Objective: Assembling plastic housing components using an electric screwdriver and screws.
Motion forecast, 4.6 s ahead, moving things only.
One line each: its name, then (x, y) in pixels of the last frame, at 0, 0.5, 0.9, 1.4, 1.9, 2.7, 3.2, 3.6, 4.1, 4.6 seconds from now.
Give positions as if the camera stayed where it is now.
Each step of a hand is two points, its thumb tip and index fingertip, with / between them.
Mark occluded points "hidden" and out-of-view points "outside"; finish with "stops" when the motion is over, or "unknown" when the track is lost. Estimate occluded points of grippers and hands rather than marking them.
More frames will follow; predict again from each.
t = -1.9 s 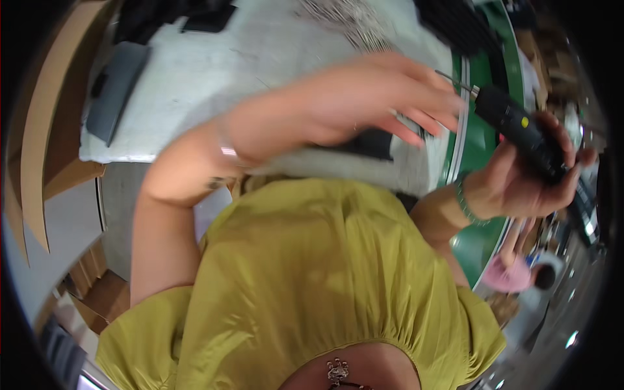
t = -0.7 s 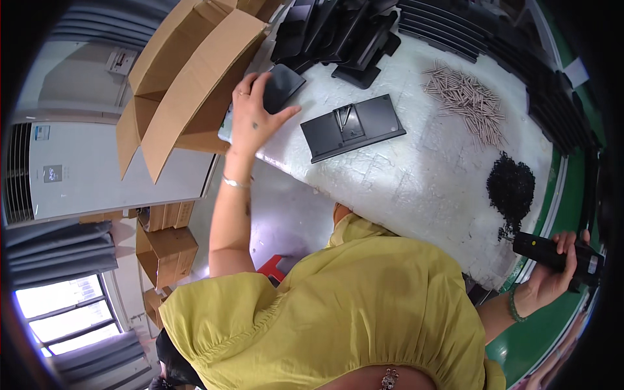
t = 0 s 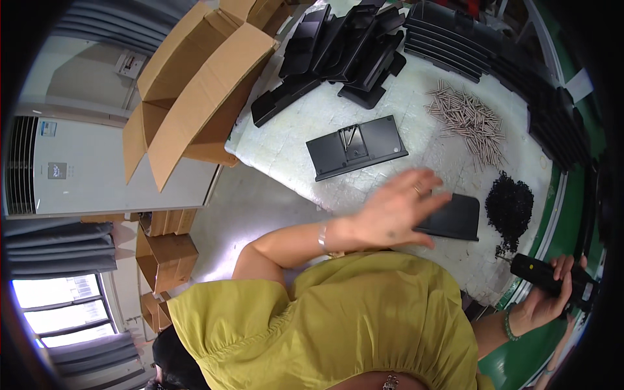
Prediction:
black electric screwdriver: (553, 279) (548, 286) (547, 275) (551, 290) (555, 278) (563, 277) (566, 289) (567, 282) (557, 292) (556, 276)
black plastic housing panel: (283, 99) (266, 123) (268, 135) (253, 138) (446, 201) (434, 237) stops
left hand: (423, 227)/(439, 190) (280, 114)/(250, 112) (249, 132)/(270, 115) (239, 154)/(253, 119) (423, 211)/(449, 177) (480, 225)/(499, 216) (504, 219)/(511, 215) (502, 216)/(505, 207) (501, 224)/(504, 219) (440, 132)/(440, 130)

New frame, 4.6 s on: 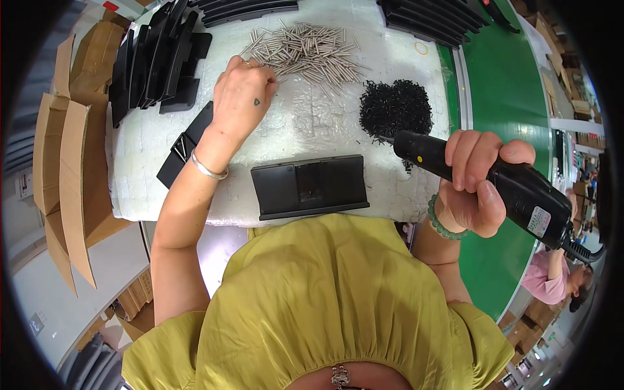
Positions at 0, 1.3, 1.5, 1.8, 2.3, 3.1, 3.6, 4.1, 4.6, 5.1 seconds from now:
black electric screwdriver: (487, 178) (354, 202) (337, 206) (314, 198) (451, 151) (457, 197) (458, 213) (456, 197) (467, 199) (443, 206)
left hand: (271, 83)/(270, 81) (292, 178)/(291, 177) (300, 184)/(296, 182) (303, 183)/(297, 186) (301, 185)/(298, 182) (350, 159)/(348, 149) (349, 163)/(345, 152) (300, 79)/(300, 73) (284, 66)/(285, 63) (291, 114)/(291, 104)
right hand: (484, 195)/(517, 145) (351, 226)/(358, 177) (317, 235)/(327, 201) (292, 229)/(301, 195) (456, 146)/(466, 110) (491, 255)/(513, 201) (491, 286)/(524, 231) (476, 227)/(499, 177) (478, 230)/(513, 182) (468, 247)/(492, 195)

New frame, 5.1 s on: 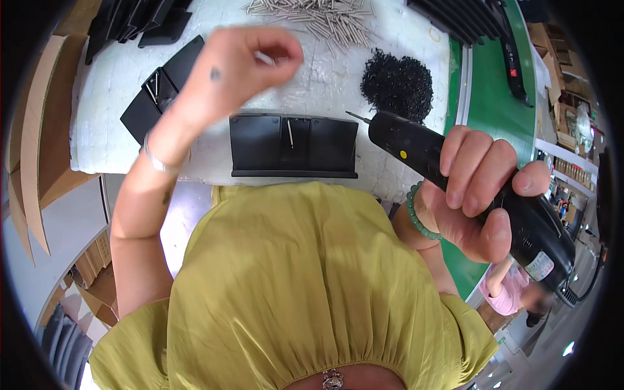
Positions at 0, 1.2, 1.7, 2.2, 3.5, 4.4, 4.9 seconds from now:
black electric screwdriver: (476, 185) (407, 169) (390, 165) (475, 140) (508, 173) (482, 159) (400, 158)
black plastic housing panel: (293, 146) (293, 146) (293, 146) (294, 186) hidden hidden hidden
silver metal pin: (290, 133) hidden hidden (284, 173) hidden hidden hidden
silver metal pin: (276, 62) (304, 122) (300, 124) (293, 175) hidden hidden hidden
left hand: (291, 63)/(293, 53) (293, 131)/(293, 125) (294, 137)/(293, 130) (274, 199)/(293, 150) (393, 113)/(388, 97) (272, 59)/(273, 53) (263, 129)/(266, 121)
right hand: (494, 233)/(529, 182) (386, 198)/(417, 144) (341, 173)/(381, 115) (471, 123)/(487, 97) (534, 207)/(561, 176) (505, 182)/(534, 142) (397, 202)/(432, 140)

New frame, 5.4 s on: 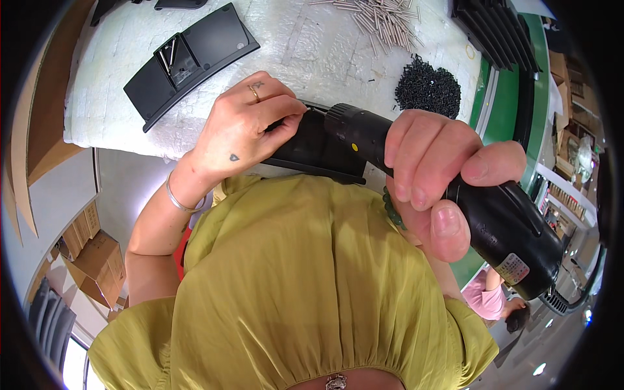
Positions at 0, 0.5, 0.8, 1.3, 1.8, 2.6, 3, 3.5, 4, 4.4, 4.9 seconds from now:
black electric screwdriver: (450, 185) (428, 190) (421, 179) (500, 120) (524, 193) (521, 198) (512, 205) (472, 210) (462, 201) (448, 189) (424, 174)
silver metal pin: (306, 109) (308, 114) (303, 114) (307, 122) (307, 122) (307, 122) (307, 122) hidden hidden hidden hidden
silver metal pin: hidden hidden hidden hidden hidden hidden (340, 73) (316, 113) (322, 114) (325, 118) (326, 119)
left hand: (290, 117)/(299, 110) (300, 132)/(302, 125) (301, 135)/(300, 128) (321, 113)/(323, 102) (364, 105)/(367, 94) (371, 39)/(375, 36) (337, 81)/(337, 76) (299, 120)/(305, 114) (302, 121)/(307, 114) (311, 128)/(309, 121) (311, 133)/(311, 123)
right hand: (437, 226)/(486, 173) (354, 221)/(418, 178) (373, 210)/(428, 152) (496, 107)/(512, 78) (533, 249)/(571, 209) (527, 223)/(558, 191) (520, 241)/(555, 210) (459, 262)/(506, 218) (430, 234)/(477, 190) (399, 226)/(451, 166) (374, 205)/(422, 156)

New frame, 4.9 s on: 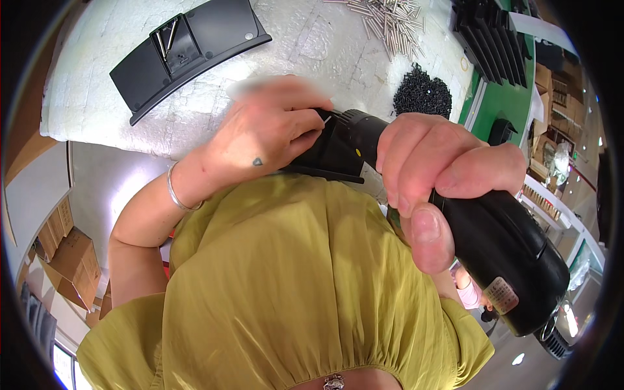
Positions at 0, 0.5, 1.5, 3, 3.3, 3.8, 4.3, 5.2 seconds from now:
black electric screwdriver: (458, 200) (508, 202) (500, 183) (493, 183) (492, 177) (497, 172) (480, 172) (502, 179)
black plastic housing panel: (317, 151) (317, 151) (181, 36) (88, 68) stops
black plastic housing panel: hidden hidden hidden hidden hidden (373, 91) (338, 114) (355, 140)
left hand: (310, 133)/(312, 124) (311, 148)/(326, 121) (181, 83)/(184, 13) unknown
right hand: (411, 221)/(459, 186) (526, 243)/(562, 211) (516, 193)/(531, 171) (501, 181)/(508, 162) (498, 175)/(507, 155) (502, 166)/(513, 145) (472, 161)/(487, 138) (512, 181)/(529, 160)

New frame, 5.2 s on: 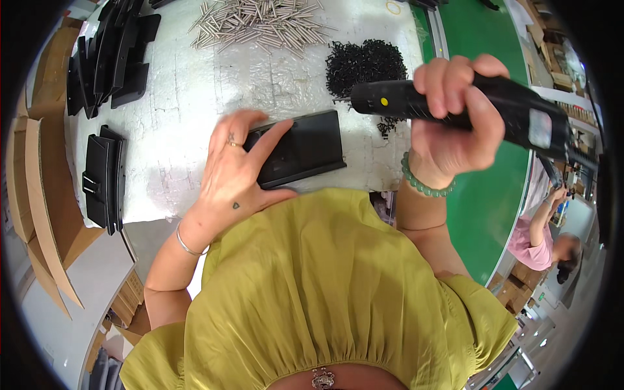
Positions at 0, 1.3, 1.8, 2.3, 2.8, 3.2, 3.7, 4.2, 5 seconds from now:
black electric screwdriver: (463, 105) (457, 152) (427, 152) (376, 171) (362, 161) (321, 185) (471, 124) (462, 123) (495, 145)
black plastic housing panel: (288, 151) (276, 158) (276, 158) (276, 158) (276, 158) (276, 158) (292, 146) (301, 153) (301, 153)
silver metal pin: hidden hidden (256, 102) (269, 131) (271, 132) (275, 134) (277, 142) (277, 148) (278, 159)
left hand: (282, 180)/(290, 123) (228, 50)/(224, 42) (249, 112)/(246, 106) (261, 142)/(261, 136) (266, 143)/(263, 139) (276, 151)/(272, 148) (282, 162)/(277, 135) (303, 166)/(313, 120) (363, 99)/(367, 89)
right hand: (478, 100)/(485, 58) (466, 190)/(508, 136) (433, 194)/(471, 127) (366, 207)/(390, 143) (352, 193)/(363, 129) (278, 219)/(295, 184) (473, 130)/(497, 76) (454, 109)/(468, 79) (517, 165)/(539, 125)

